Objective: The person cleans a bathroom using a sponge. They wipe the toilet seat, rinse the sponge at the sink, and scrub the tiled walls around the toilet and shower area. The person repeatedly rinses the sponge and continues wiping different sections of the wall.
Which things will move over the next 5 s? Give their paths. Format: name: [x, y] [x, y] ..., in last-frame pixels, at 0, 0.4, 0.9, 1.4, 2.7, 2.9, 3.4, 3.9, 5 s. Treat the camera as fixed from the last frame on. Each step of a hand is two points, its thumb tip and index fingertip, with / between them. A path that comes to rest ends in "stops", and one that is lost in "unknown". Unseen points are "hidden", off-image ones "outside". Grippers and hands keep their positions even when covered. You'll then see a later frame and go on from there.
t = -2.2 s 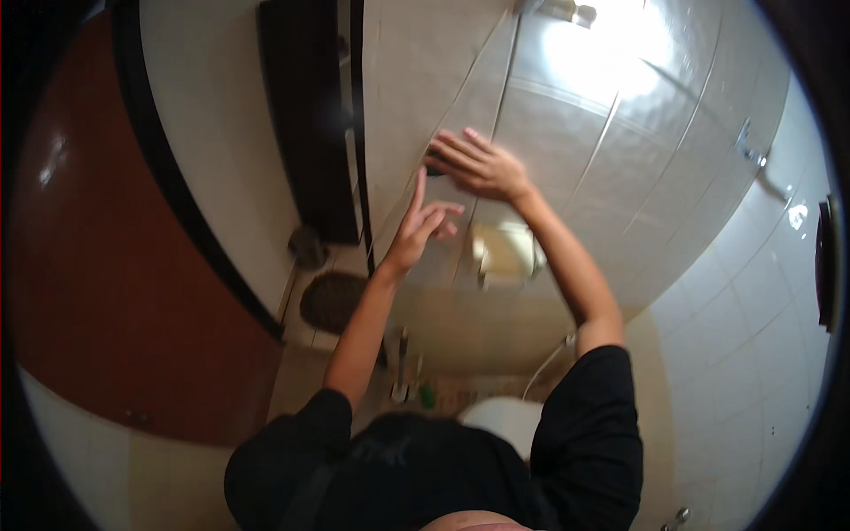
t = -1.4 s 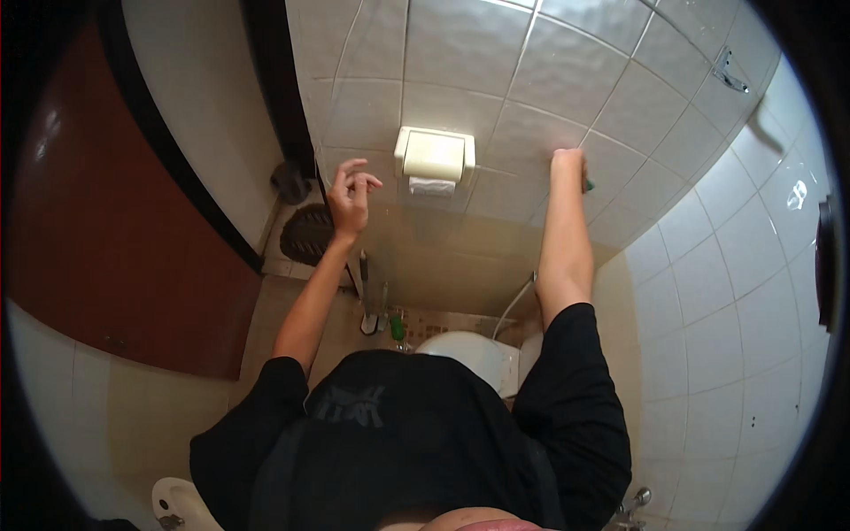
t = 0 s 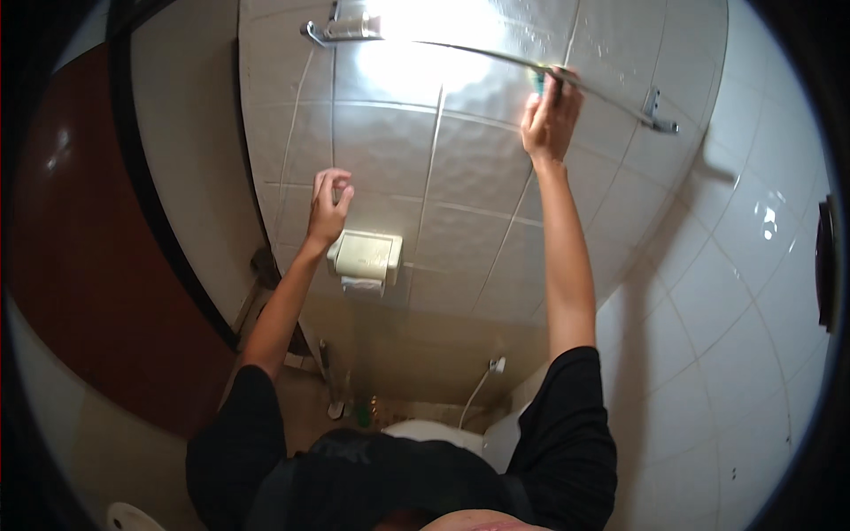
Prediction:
green and yellow sponge: [543, 78] [632, 215] [634, 89] [565, 76] [598, 92] [564, 76] [479, 56] [480, 93] [329, 141]
left hand: [350, 188]/[348, 176] [368, 168]/[368, 157] [361, 191]/[364, 165] [370, 190]/[368, 165] [293, 171]/[295, 164] [311, 151]/[325, 151] [359, 160]/[369, 158] [329, 187]/[328, 164] [322, 177]/[306, 146]
right hand: [534, 101]/[553, 74] [635, 203]/[638, 210] [633, 95]/[646, 89] [548, 74]/[565, 68] [594, 95]/[600, 88] [552, 89]/[563, 81] [485, 65]/[477, 34] [467, 100]/[490, 79] [350, 153]/[326, 134]

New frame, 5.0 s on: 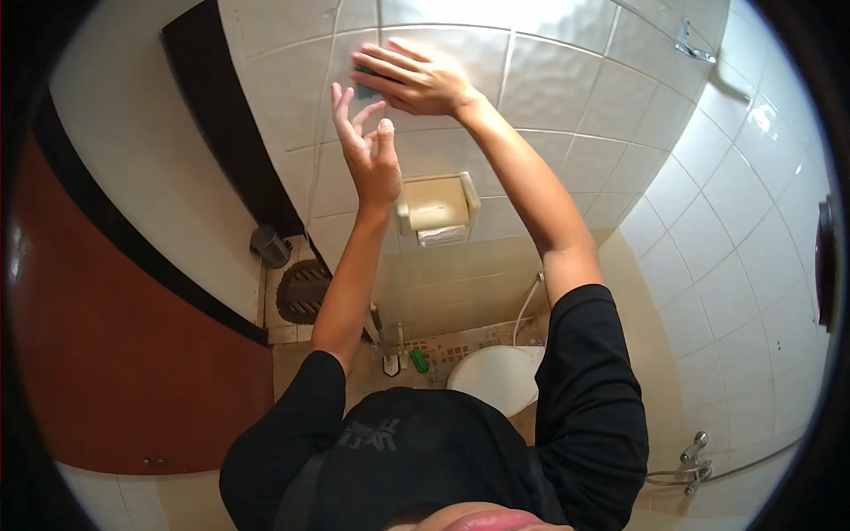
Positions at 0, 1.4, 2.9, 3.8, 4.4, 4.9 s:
green and yellow sponge: [367, 80] [649, 104] [436, 83] outside [571, 46] [638, 95]
left hand: [383, 124]/[349, 89] [473, 70]/[466, 27] [364, 191]/[343, 153] [365, 192]/[340, 160] [419, 120]/[416, 64] [472, 118]/[409, 57]
right hand: [393, 90]/[365, 72] [640, 103]/[660, 105] [464, 91]/[433, 78] [468, 18]/outside [561, 61]/[573, 34] [622, 97]/[648, 99]

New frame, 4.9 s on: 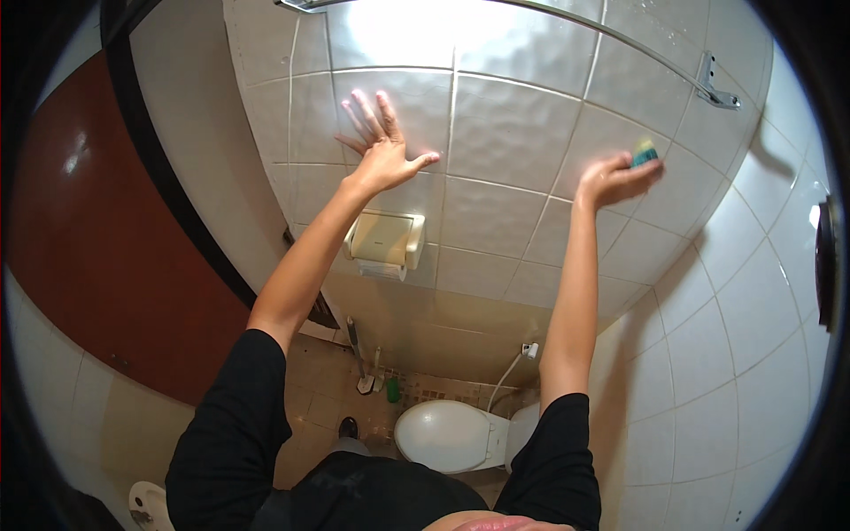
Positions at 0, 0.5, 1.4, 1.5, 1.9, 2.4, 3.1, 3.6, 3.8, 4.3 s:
green and yellow sponge: [644, 155] [416, 164] [450, 78] [426, 43] [398, 58] [407, 139] [392, 191] [443, 47] [359, 41] [322, 171]
left hand: [437, 161]/[376, 95] [381, 173]/[383, 121] [353, 190]/[339, 142] [353, 191]/[341, 144] [344, 186]/[331, 141] [331, 194]/[308, 156] [343, 272]/[329, 249] [335, 229]/[328, 203] [322, 218]/[314, 191] [313, 226]/[308, 195]
right hand: [624, 156]/[656, 162] [438, 171]/[416, 150] [446, 100]/[444, 65] [420, 69]/[423, 32] [410, 82]/[387, 44] [429, 148]/[398, 126] [415, 190]/[382, 180] [439, 69]/[437, 34] [356, 63]/[362, 27] [324, 180]/[321, 158]

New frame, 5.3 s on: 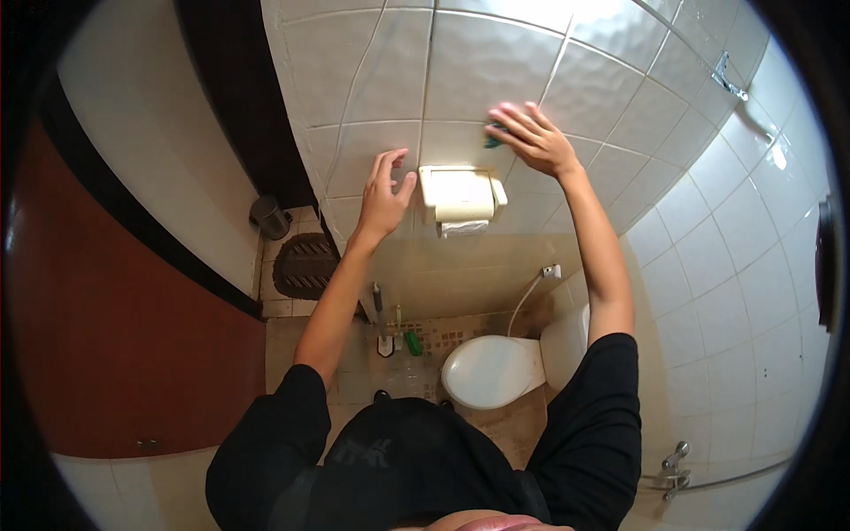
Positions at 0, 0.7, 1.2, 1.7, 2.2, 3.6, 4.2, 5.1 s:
green and yellow sponge: [497, 134] [510, 158] [495, 177] [490, 180] [489, 162] [550, 113] [416, 86] [506, 20]
left hand: [415, 175]/[408, 152] [449, 206]/[441, 180] [467, 225]/[462, 202] [485, 232]/[482, 209] [441, 238]/[430, 219] [422, 199]/[424, 183] [404, 180]/[402, 163] [376, 163]/[376, 137]
right hand: [512, 139]/[490, 122] [505, 169]/[518, 151] [497, 183]/[503, 164] [491, 179]/[487, 176] [483, 164]/[494, 161] [543, 110]/[559, 111] [433, 89]/[423, 80] [494, 39]/[506, 11]

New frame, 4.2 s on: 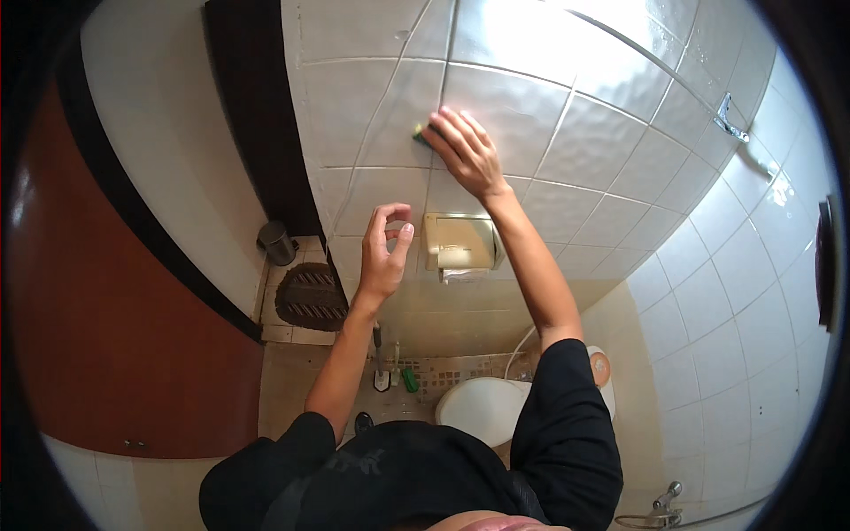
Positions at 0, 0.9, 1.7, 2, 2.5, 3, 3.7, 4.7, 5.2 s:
green and yellow sponge: [426, 134] [516, 71] [681, 102] [652, 57] [635, 35] [641, 58] [584, 65] [406, 73] [371, 224]
left hand: [411, 227]/[409, 209] [385, 209]/[386, 182] [440, 223]/[434, 196] [514, 199]/[508, 164] [571, 118]/[581, 74] [507, 109]/[513, 69] [423, 151]/[411, 110] [383, 210]/[362, 181] [371, 265]/[359, 245]
right hand: [443, 138]/[433, 129] [503, 91]/[515, 63] [668, 99]/[690, 108] [629, 61]/[666, 55] [608, 49]/[645, 30] [626, 70]/[651, 46] [574, 81]/[597, 56] [393, 94]/[420, 63] [371, 235]/[374, 218]

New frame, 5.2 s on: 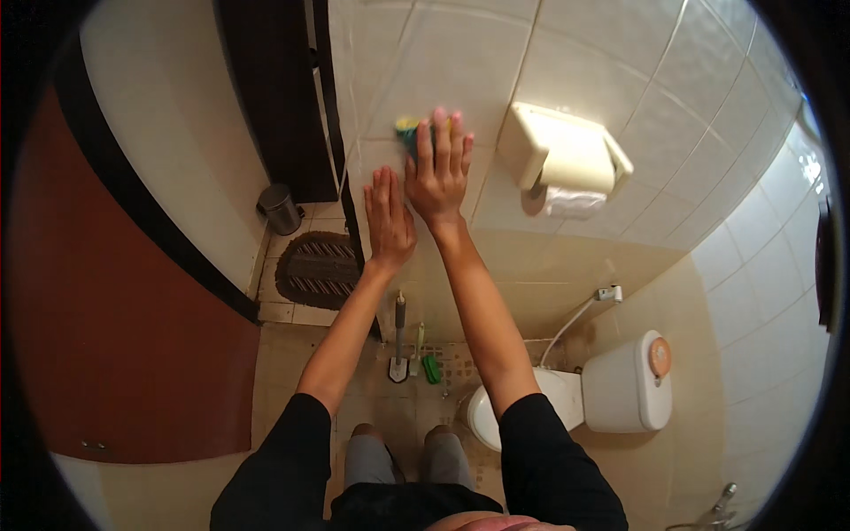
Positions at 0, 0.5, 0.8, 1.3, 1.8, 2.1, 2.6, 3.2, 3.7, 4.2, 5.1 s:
green and yellow sponge: [413, 134] [590, 236] [512, 217] [590, 164] [576, 187] [543, 256] [525, 266] [433, 252] [451, 215] [432, 245] [558, 285]
left hand: [404, 204]/[389, 173] [431, 265]/[437, 244] [492, 250]/[502, 226] [509, 235]/[522, 210] [511, 236]/[532, 220] [505, 249]/[533, 242] [500, 250]/[530, 245] [411, 242]/[419, 228] [397, 239]/[416, 228] [395, 238]/[403, 223] [509, 278]/[534, 271]
right hand: [410, 153]/[420, 122] [575, 235]/[600, 233] [517, 221]/[528, 206] [590, 173]/[605, 154] [563, 194]/[583, 182] [541, 260]/[555, 251] [521, 271]/[536, 260] [442, 255]/[443, 244] [439, 224]/[454, 210] [432, 256]/[430, 241] [550, 280]/[563, 287]

